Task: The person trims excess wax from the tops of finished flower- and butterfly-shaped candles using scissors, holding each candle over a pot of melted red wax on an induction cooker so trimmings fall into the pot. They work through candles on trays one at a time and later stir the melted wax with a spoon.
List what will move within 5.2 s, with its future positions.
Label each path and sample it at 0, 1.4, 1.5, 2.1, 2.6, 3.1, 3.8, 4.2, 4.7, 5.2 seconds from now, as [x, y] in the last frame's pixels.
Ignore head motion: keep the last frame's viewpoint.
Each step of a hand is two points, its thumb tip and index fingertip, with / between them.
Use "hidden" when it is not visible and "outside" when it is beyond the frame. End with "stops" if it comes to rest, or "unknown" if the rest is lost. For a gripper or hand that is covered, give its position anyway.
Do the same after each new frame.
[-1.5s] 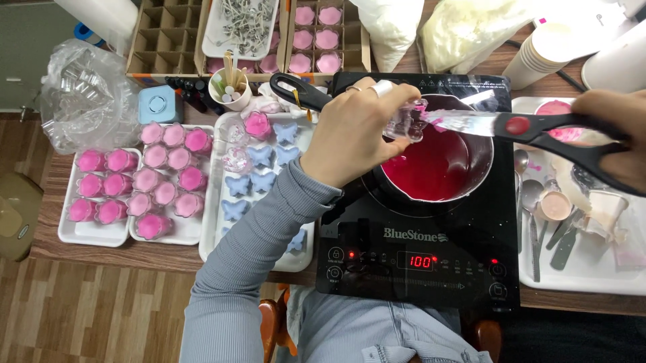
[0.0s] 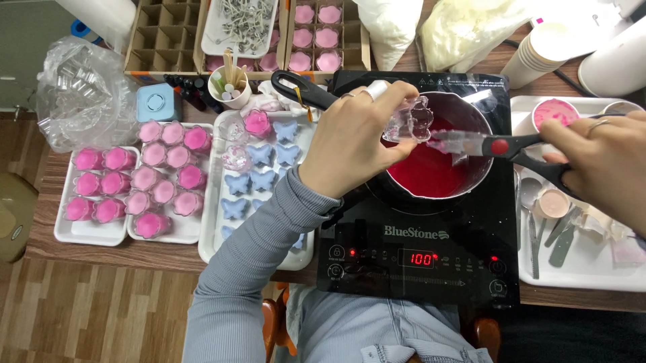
black-handled scissors with red pivot: [500, 147] [310, 206] [286, 212] [217, 226] [215, 219] [210, 220] [183, 221] [184, 214] [315, 179] [429, 158]
clear flower-shaped candle cup: [409, 121] [258, 197] [236, 204] [178, 231] [176, 232] [171, 236] [179, 229] stops
clear flower-shaped candle cup: [150, 224] [150, 224] [150, 224] [150, 224] [150, 224] [150, 224] [149, 232] [123, 229] [207, 189] [334, 143]
pink flower-shaped wax candle: [148, 224] [148, 224] [148, 224] [148, 224] [148, 224] [148, 224] [148, 233] [121, 229] [206, 189] [336, 142]
left hand: [415, 141]/[411, 94] [266, 214]/[235, 185] [243, 221]/[211, 196] [189, 237]/[154, 226] [186, 238]/[151, 230] [179, 237]/[139, 232] [166, 237]/[117, 224] [142, 236]/[80, 224] [224, 206]/[166, 173] [347, 164]/[315, 106]
right hand: [547, 157]/[560, 145] [350, 228]/[341, 201] [322, 230]/[315, 203] [253, 228]/[245, 215] [242, 225]/[238, 207] [238, 224]/[233, 208] [212, 225]/[209, 210] [225, 222]/[209, 201] [337, 208]/[347, 173] [467, 187]/[464, 155]

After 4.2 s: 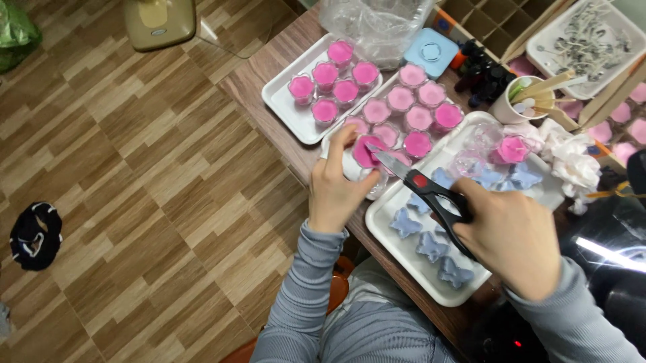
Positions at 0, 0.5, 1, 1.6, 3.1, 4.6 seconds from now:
black-handled scissors with red pivot: [420, 182] [568, 257] outside outside outside outside
clear flower-shaped candle cup: [368, 152] [527, 206] outside outside outside outside
pink flower-shaped wax candle: [369, 151] [536, 208] outside outside outside outside
left hand: [377, 170]/[354, 123] [529, 234]/[529, 169] outside outside outside outside
right hand: [457, 222]/[458, 192] [576, 306]/[617, 286] outside outside outside outside

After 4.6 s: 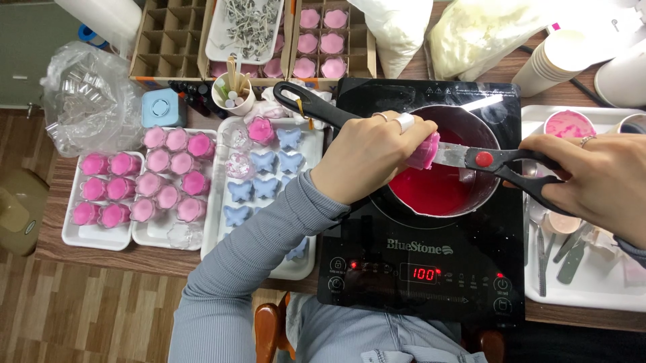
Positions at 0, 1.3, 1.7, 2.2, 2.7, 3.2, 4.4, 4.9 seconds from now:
black-handled scissors with red pivot: [485, 159] [504, 157] [486, 156] [488, 153] [494, 150] [508, 149] [531, 153] [533, 155]
clear flower-shaped candle cup: [421, 150] [413, 136] [414, 135] [414, 133] [415, 130] [412, 125] [422, 126] [425, 130]
pink flower-shaped wax candle: [425, 150] [440, 152] [432, 158] [435, 157] [414, 166] stops
left hand: [410, 150]/[426, 126] [408, 153]/[421, 107] [409, 151]/[421, 104] [406, 149]/[420, 100] [408, 148]/[422, 97] [409, 145]/[421, 91] [422, 149]/[431, 96] [424, 149]/[435, 99]
right hand: [522, 190]/[529, 158] [548, 180]/[557, 153] [543, 155]/[549, 149] [541, 141]/[537, 132] [556, 140]/[559, 135] [559, 162]/[572, 145] [583, 150]/[593, 140] [586, 164]/[595, 144]

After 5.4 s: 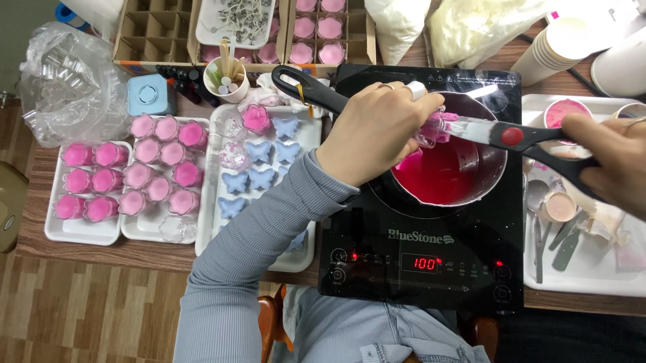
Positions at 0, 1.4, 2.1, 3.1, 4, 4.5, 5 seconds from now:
black-handled scissors with red pivot: [513, 136] [505, 153] [521, 143] [492, 155] [500, 146] [495, 161] [490, 146]
clear flower-shaped candle cup: [428, 129] [421, 118] [415, 120] [431, 134] [432, 133] [436, 129] [426, 124]
left hand: [413, 136]/[428, 108] [403, 125]/[421, 95] [408, 133]/[423, 93] [406, 131]/[420, 119] [414, 116]/[421, 120] [423, 111]/[431, 110] [407, 132]/[437, 92]
right hand: [567, 170]/[562, 144] [556, 184]/[562, 157] [559, 184]/[565, 145] [535, 176]/[562, 165] [547, 177]/[564, 156] [537, 178]/[564, 169] [536, 166]/[553, 139]

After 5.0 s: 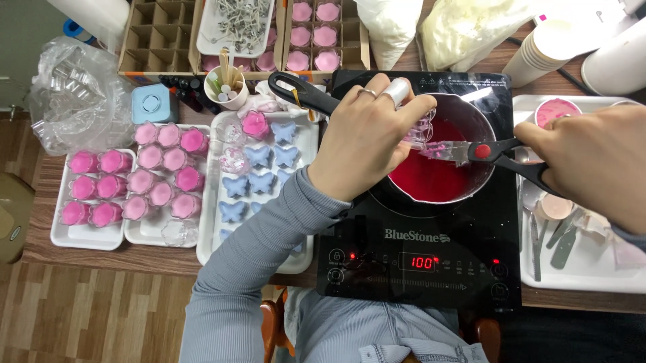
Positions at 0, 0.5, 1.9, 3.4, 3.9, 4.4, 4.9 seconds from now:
black-handled scissors with red pivot: [483, 151] [464, 152] [487, 146] [444, 147] [456, 139] [526, 144] [497, 151]
left hand: [401, 138]/[428, 99] [404, 145]/[414, 96] [406, 146]/[405, 100] [409, 144]/[406, 98] [406, 150]/[412, 101] [404, 124]/[428, 104] [423, 121]/[429, 115]
right hand: [528, 170]/[543, 143] [528, 154]/[517, 134] [555, 159]/[547, 132] [489, 135]/[493, 128] [521, 141]/[510, 120] [580, 174]/[578, 148] [542, 185]/[554, 160]

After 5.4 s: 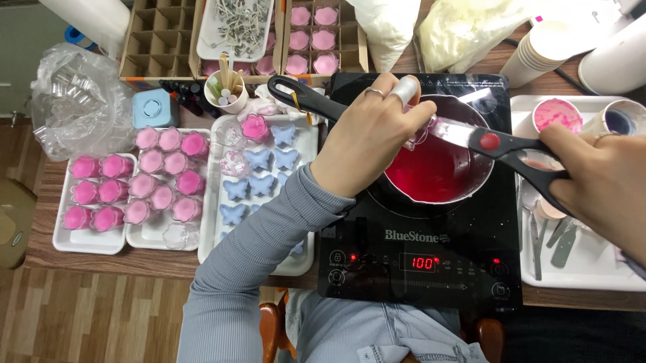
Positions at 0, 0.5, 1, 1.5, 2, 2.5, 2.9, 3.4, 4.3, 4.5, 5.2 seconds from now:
black-handled scissors with red pivot: [490, 142] [481, 144] [489, 151] [487, 157] [494, 148] [486, 155] [527, 132] [466, 133] [203, 218] [172, 232] [152, 229]
clear flower-shaped candle cup: [421, 130] [427, 134] [424, 133] [426, 127] [426, 131] [430, 126] [411, 113] [372, 119] [136, 246] [120, 257] [121, 249]
left hand: [407, 118]/[415, 112] [424, 123]/[420, 120] [411, 118]/[409, 120] [414, 111]/[415, 109] [415, 116]/[411, 118] [416, 118]/[417, 118] [409, 134]/[398, 91] [386, 145]/[359, 106] [158, 250]/[113, 242] [138, 261]/[101, 254] [139, 254]/[103, 247]
right hand: [527, 168]/[554, 158] [514, 168]/[551, 163] [537, 183]/[554, 170] [524, 183]/[553, 176] [533, 177]/[564, 171] [522, 181]/[555, 174] [572, 174]/[573, 148] [500, 164]/[510, 145] [245, 216]/[232, 198] [211, 218]/[201, 209] [185, 219]/[170, 209]

